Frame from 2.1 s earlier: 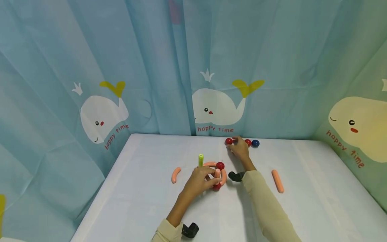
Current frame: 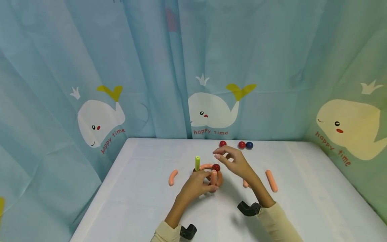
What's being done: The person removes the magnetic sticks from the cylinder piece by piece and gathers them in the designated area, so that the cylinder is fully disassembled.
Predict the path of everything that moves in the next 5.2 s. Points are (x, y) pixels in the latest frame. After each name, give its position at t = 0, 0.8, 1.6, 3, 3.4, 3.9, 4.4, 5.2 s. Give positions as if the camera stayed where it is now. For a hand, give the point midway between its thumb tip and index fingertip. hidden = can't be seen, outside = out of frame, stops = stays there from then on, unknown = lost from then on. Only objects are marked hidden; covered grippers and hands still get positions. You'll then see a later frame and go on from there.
straight pink magnetic stick: (213, 177) (216, 178) (222, 176) (228, 168) (247, 163) (273, 169) (276, 179) (276, 179)
right hand: (223, 155) (222, 181) (225, 181) (233, 170) (253, 161) (281, 167) (285, 178) (286, 178)

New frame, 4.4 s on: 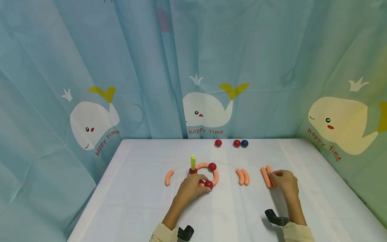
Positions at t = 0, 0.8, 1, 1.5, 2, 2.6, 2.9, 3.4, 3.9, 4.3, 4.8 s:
straight lime green magnetic stick: (193, 163) (193, 163) (193, 163) (193, 163) (193, 163) (193, 161) (196, 161) (202, 162) stops
left hand: (217, 186) (217, 186) (216, 186) (215, 177) (198, 161) (200, 171) stops
right hand: (280, 175) (280, 175) (281, 174) (272, 161) (218, 158) (200, 161) (202, 162) (208, 162) (208, 162) (209, 161) (210, 159)

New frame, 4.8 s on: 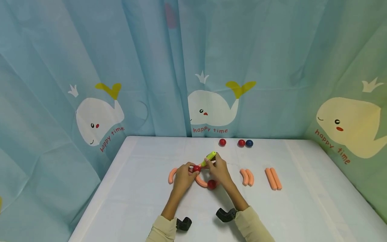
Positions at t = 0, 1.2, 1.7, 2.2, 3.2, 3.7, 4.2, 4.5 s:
straight lime green magnetic stick: (208, 159) (253, 159) (282, 171) (280, 178) (280, 177) (282, 179) stops
left hand: (205, 169) (204, 169) (204, 169) (205, 169) (204, 169) (204, 168) (214, 180) (214, 186)
right hand: (214, 159) (259, 156) (291, 170) (290, 177) (290, 170) (254, 163) (220, 181) (218, 186)

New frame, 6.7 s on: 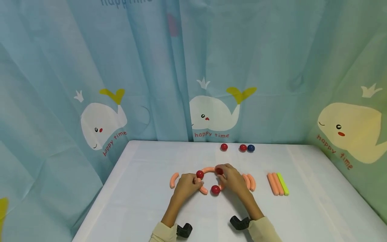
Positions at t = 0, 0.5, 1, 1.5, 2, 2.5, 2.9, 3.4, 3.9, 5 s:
curved pink magnetic stick: (201, 188) (200, 186) (201, 185) (201, 184) (201, 184) (202, 184) (198, 179) (169, 171) (165, 178) (169, 178)
red magnetic ball: (200, 175) (206, 176) (213, 180) stops
curved pink magnetic stick: (209, 169) (217, 176) (222, 184) hidden hidden hidden hidden hidden hidden (222, 184)
red magnetic ball: (219, 171) (227, 183) (226, 199) stops
curved pink magnetic stick: (223, 185) (220, 197) (215, 207) stops
red magnetic ball: (215, 190) (209, 196) (202, 199) stops
left hand: (206, 184) (208, 181) (213, 182) (213, 182) (213, 182) (213, 184) (208, 179) (180, 170) (174, 173) (178, 174)
right hand: (224, 172) (231, 184) (231, 191) (219, 180) (218, 180) (219, 180) (219, 180) (219, 180) (219, 179) (226, 182)

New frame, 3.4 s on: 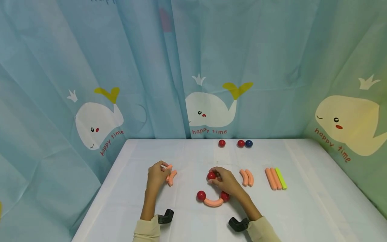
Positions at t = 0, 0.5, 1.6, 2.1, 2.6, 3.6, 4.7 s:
red magnetic ball: (212, 176) (211, 176) (211, 177) (211, 177) (209, 178) (206, 181) (203, 179)
curved pink magnetic stick: (213, 203) (213, 203) (214, 203) (213, 203) (216, 203) (221, 206) (222, 206)
red magnetic ball: (201, 196) (201, 196) (201, 195) (201, 195) (203, 198) (208, 205) (208, 205)
left hand: (177, 168) (172, 171) (176, 171) (181, 165) (208, 177) (215, 181) (212, 179)
right hand: (216, 176) (217, 176) (224, 178) (226, 181) (224, 180) (220, 182) (221, 181)

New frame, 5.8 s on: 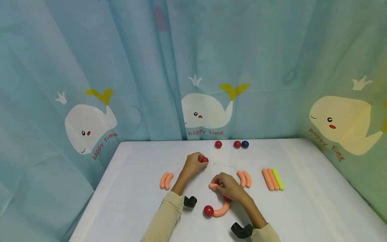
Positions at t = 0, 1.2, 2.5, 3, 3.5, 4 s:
red magnetic ball: (204, 160) (211, 144) stops
curved pink magnetic stick: (216, 186) (216, 187) (217, 188) (216, 188) (217, 187) (207, 184)
red magnetic ball: (228, 199) (229, 200) (228, 200) (228, 199) (227, 195) (219, 183)
curved pink magnetic stick: (223, 211) (223, 212) (223, 212) (223, 212) (224, 211) (226, 198)
red magnetic ball: (209, 211) (209, 213) (209, 213) (209, 212) (209, 212) (218, 209)
left hand: (213, 161) (219, 145) (213, 146) (215, 163) (214, 177) (211, 180)
right hand: (219, 186) (220, 188) (220, 188) (226, 192) (231, 197) (224, 185)

